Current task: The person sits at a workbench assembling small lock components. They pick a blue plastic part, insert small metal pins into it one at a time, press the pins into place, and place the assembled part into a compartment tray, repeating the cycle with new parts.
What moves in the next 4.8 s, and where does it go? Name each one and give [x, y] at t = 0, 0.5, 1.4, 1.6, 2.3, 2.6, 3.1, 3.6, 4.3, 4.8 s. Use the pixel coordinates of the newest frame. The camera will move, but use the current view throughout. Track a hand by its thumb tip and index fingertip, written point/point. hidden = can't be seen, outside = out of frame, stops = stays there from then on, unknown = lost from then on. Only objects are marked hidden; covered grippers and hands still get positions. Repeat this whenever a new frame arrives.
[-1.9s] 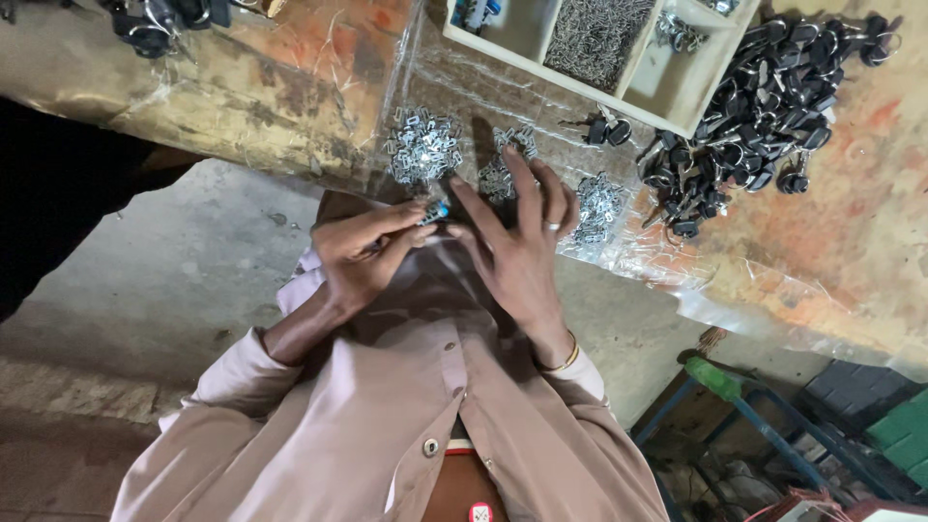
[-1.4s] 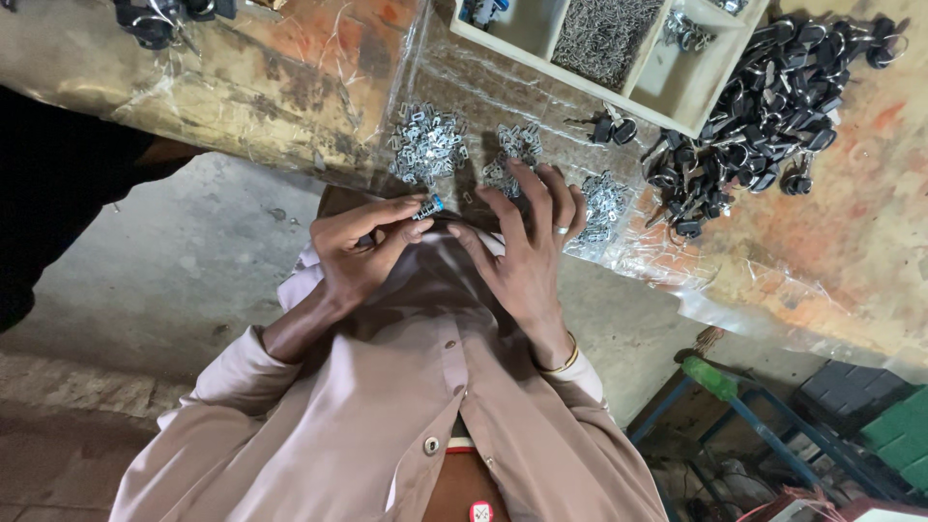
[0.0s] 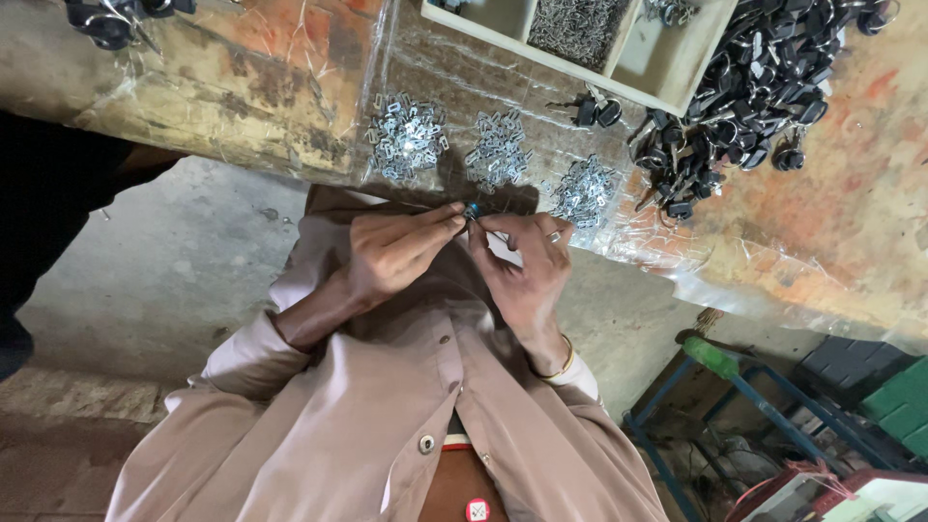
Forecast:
left hand: [449, 227]/[453, 218] [442, 226]/[440, 207] [449, 224]/[450, 203] [449, 223]/[451, 204] [449, 224]/[450, 207] [450, 222]/[447, 203] [451, 230]/[453, 218] [443, 228]/[438, 209] stops
right hand: [478, 235]/[490, 225] [485, 226]/[513, 208] [482, 227]/[496, 221] [476, 226]/[501, 204] [506, 232]/[528, 211] [495, 249]/[496, 239] [475, 239]/[495, 219] [485, 238]/[506, 206] [481, 232]/[486, 223] [461, 230]/[474, 216]

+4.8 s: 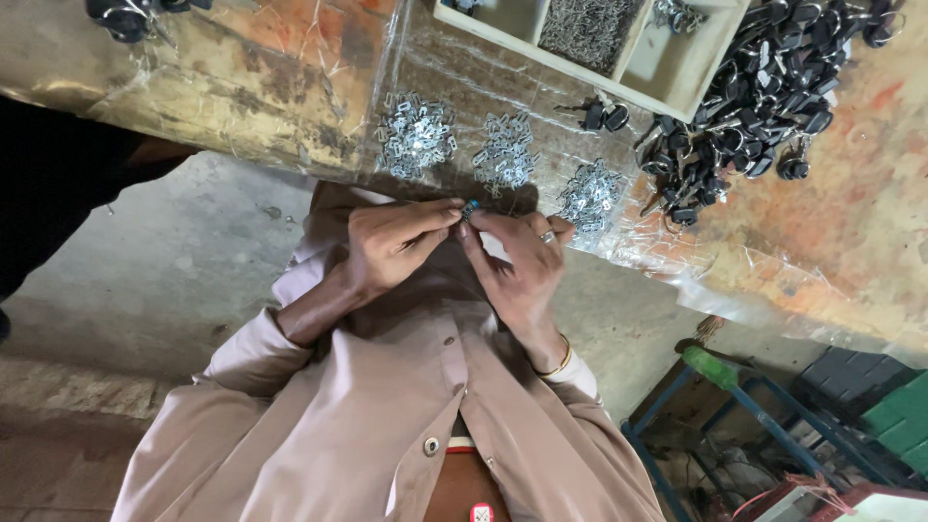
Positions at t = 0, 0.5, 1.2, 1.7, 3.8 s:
blue-tipped lock cylinder: [468, 210] [415, 199] [452, 204] [478, 235] hidden
black-headed keys on a ring: [602, 115] [602, 115] [602, 115] [602, 115] outside
left hand: [448, 222]/[451, 208] [409, 215]/[397, 197] [438, 217]/[436, 197] [457, 247]/[471, 234] [463, 212]/[460, 191]
right hand: [466, 231]/[480, 217] [450, 222]/[459, 195] [460, 224]/[470, 211] [469, 254]/[488, 232] outside

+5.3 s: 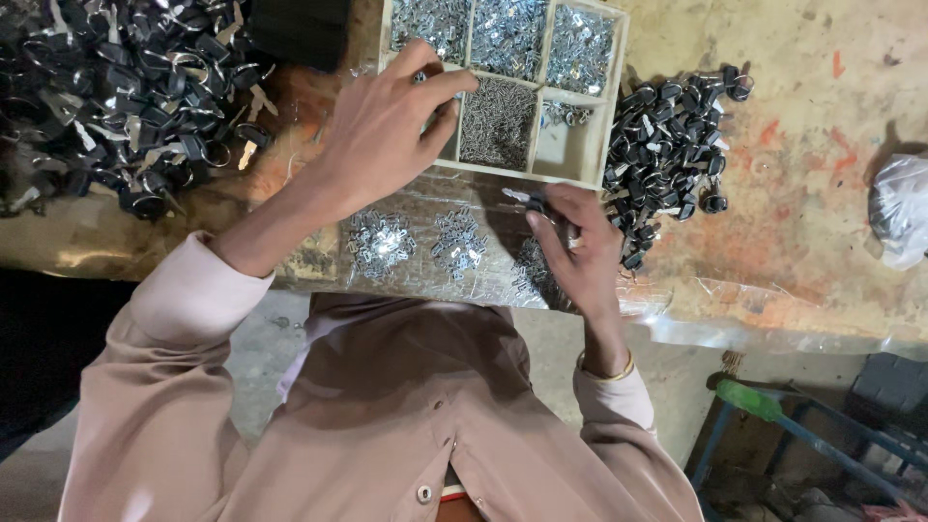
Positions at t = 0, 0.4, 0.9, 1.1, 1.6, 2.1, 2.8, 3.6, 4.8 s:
black-headed key pair: [538, 203] [521, 191] stops
left hand: [451, 111]/[463, 86] [496, 143]/[499, 118] [484, 134]/[489, 104] [485, 137]/[488, 109] [484, 141]/[482, 117] [483, 140]/[482, 116] [482, 135]/[482, 111] [482, 140]/[479, 117] [479, 131]/[484, 107]
right hand: [541, 215]/[553, 205] [532, 182]/[538, 167] [522, 129]/[524, 110] [519, 120]/[527, 107] [506, 134]/[496, 118] [509, 129]/[501, 112] [514, 120]/[517, 109] [500, 128]/[502, 116] [502, 140]/[511, 125]

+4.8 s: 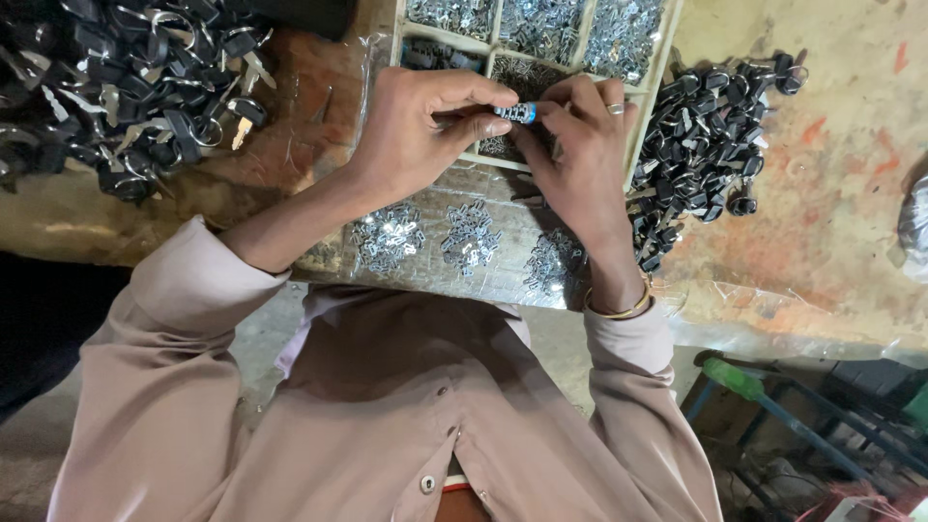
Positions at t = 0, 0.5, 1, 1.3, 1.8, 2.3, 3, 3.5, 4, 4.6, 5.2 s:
blue-tipped lock cylinder: [516, 112] [514, 115] [509, 111] [507, 110] [515, 108] [513, 123] [507, 126] [517, 123] [511, 137] [438, 298] [449, 290]
left hand: [503, 122]/[511, 95] [501, 123]/[512, 92] [501, 121]/[499, 101] [498, 118]/[493, 103] [500, 119]/[492, 102] [499, 127]/[497, 112] [503, 130]/[501, 115] [503, 128]/[501, 114] [491, 148]/[486, 133] [427, 309]/[425, 286] [437, 302]/[436, 285]
right hand: [526, 128]/[538, 113] [538, 111]/[541, 104] [527, 115]/[529, 102] [522, 116]/[522, 100] [533, 120]/[542, 108] [530, 120]/[534, 108] [520, 124]/[527, 116] [543, 145]/[549, 129] [513, 253]/[530, 241] [480, 313]/[490, 293] [480, 305]/[482, 296]

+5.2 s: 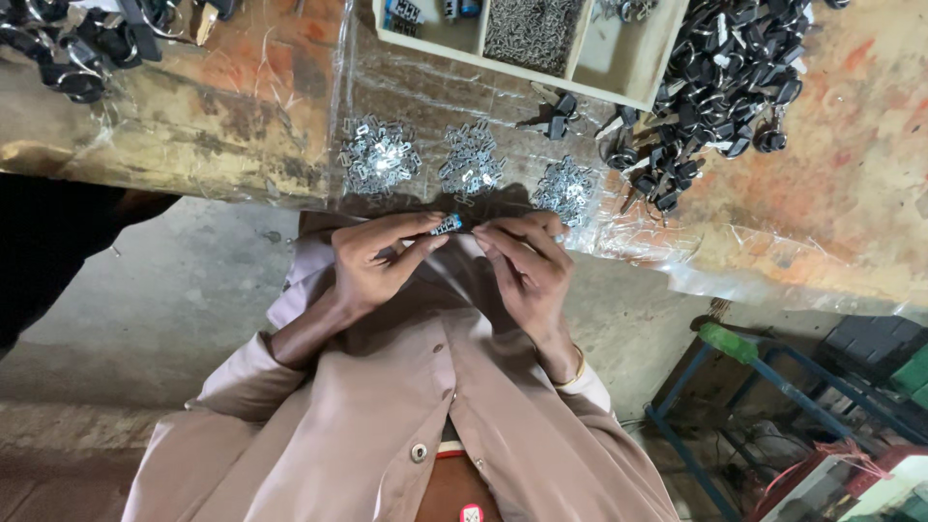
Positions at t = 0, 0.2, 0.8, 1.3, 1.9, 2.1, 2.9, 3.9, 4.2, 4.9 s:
blue-tipped lock cylinder: [447, 225] [451, 224] [449, 225] [454, 224] [470, 238] [459, 234] [448, 222] [445, 220] [391, 217] [434, 224]
left hand: [434, 239]/[432, 218] [436, 240]/[434, 219] [437, 240]/[434, 220] [443, 240]/[440, 219] [452, 253]/[453, 237] [448, 249]/[445, 231] [439, 236]/[432, 217] [430, 236]/[428, 219] [387, 234]/[376, 216] [424, 238]/[420, 219]
right hand: [480, 241]/[483, 230] [464, 236]/[478, 219] [473, 241]/[479, 223] [472, 240]/[477, 231] [497, 244]/[499, 226] [505, 240]/[525, 218] [491, 252]/[493, 247] [453, 237]/[457, 217] [421, 228]/[427, 188] [446, 238]/[483, 211]

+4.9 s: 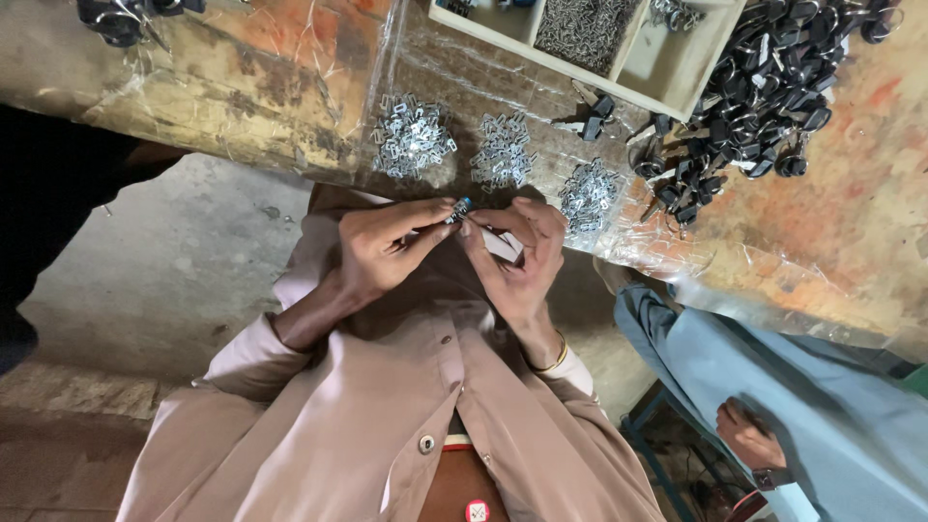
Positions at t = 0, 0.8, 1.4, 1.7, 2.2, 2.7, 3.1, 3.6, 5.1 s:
blue-tipped lock cylinder: [458, 212] [460, 214] [460, 210] [465, 209] [471, 210] [467, 209] [467, 207] [472, 211] [469, 229]
black-headed key pair: [593, 119] [593, 119] [593, 119] [593, 119] [593, 119] [593, 119] [593, 119] [593, 119] [514, 249]
left hand: [445, 226]/[444, 206] [449, 229]/[447, 210] [450, 226]/[447, 205] [455, 224]/[450, 202] [452, 227]/[454, 211] [452, 225]/[450, 204] [455, 225]/[451, 202] [448, 229]/[454, 217] [461, 236]/[448, 224]
right hand: [468, 228]/[511, 204] [471, 229]/[495, 216] [495, 228]/[506, 221] [480, 230]/[487, 218] [472, 233]/[479, 223] [499, 238]/[512, 224] [479, 238]/[484, 232] [468, 237]/[487, 218] [485, 252]/[509, 245]

